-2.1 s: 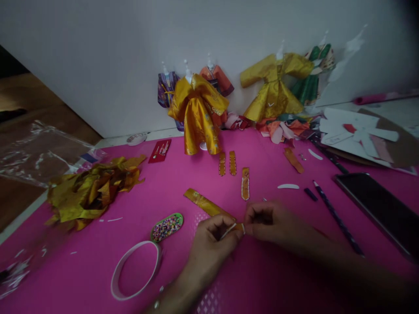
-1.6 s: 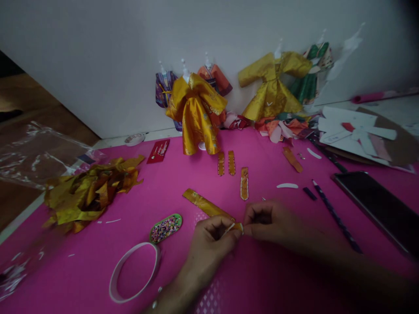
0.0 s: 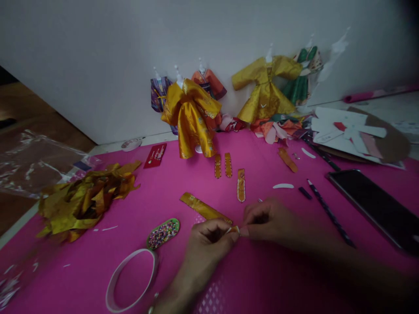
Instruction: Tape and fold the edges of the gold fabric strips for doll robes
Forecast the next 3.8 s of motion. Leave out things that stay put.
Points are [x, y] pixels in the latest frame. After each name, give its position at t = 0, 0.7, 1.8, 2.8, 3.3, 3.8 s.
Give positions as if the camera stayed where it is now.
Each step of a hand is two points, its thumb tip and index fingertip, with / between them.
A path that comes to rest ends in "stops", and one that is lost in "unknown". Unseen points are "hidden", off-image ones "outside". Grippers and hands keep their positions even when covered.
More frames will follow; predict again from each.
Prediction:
right hand: [236, 235]/[243, 240] [238, 236]/[242, 238] [239, 235]/[242, 239] [244, 227]/[238, 233] [245, 228]/[245, 240] [246, 228]/[243, 238]

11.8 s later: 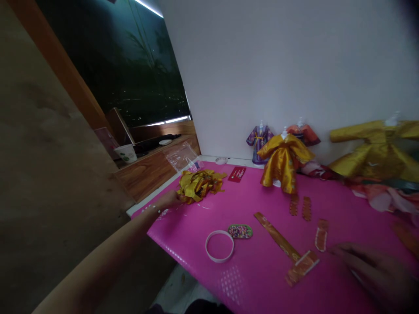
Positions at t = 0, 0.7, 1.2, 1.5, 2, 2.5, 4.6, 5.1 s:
gold fabric strip with white taped edges: [303, 267] [303, 267] [303, 259] [319, 285] [309, 282] [309, 282] [312, 270] [311, 267]
long plain gold fabric strip: [278, 238] [278, 238] [278, 238] [278, 238] [277, 232] [281, 214] stops

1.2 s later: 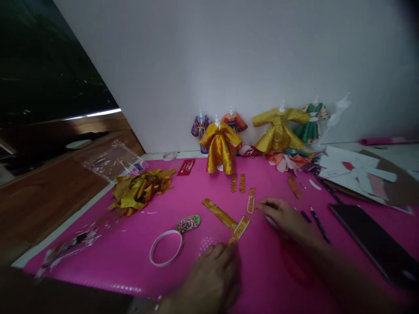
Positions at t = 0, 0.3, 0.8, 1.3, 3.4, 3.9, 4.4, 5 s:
gold fabric strip with white taped edges: [239, 230] [248, 246] [239, 249] [239, 249] [245, 236] stops
long plain gold fabric strip: [221, 215] [221, 215] [221, 215] [224, 197] stops
left hand: [241, 289]/[243, 263] [235, 298]/[242, 273] [226, 250]/[230, 231] [233, 217]/[233, 204] [239, 257]/[241, 228] [240, 257]/[244, 228] [188, 249]/[192, 228] [171, 244]/[168, 229]

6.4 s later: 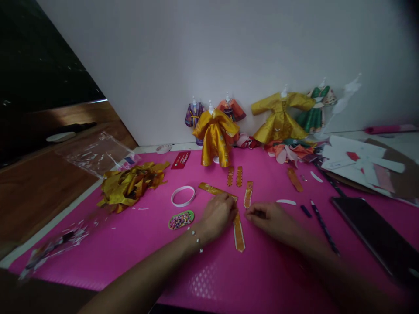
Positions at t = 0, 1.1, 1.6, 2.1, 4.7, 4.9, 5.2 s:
gold fabric strip with white taped edges: [238, 231] [249, 209] [241, 206] [231, 212] [238, 219] stops
left hand: [240, 210]/[237, 205] [255, 226]/[242, 223] [236, 213]/[231, 217] [227, 210]/[226, 213] [247, 225]/[240, 228] stops

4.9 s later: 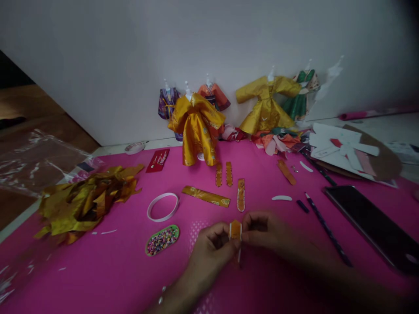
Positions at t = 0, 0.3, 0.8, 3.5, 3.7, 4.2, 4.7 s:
left hand: [247, 240]/[239, 245] [246, 240]/[239, 246] [246, 240]/[238, 246] [244, 234]/[235, 241] [242, 230]/[232, 239] [237, 230]/[232, 239] [234, 235]/[235, 247]
right hand: [238, 240]/[244, 238] [237, 240]/[243, 237] [237, 239]/[243, 238] [240, 232]/[248, 231] stops

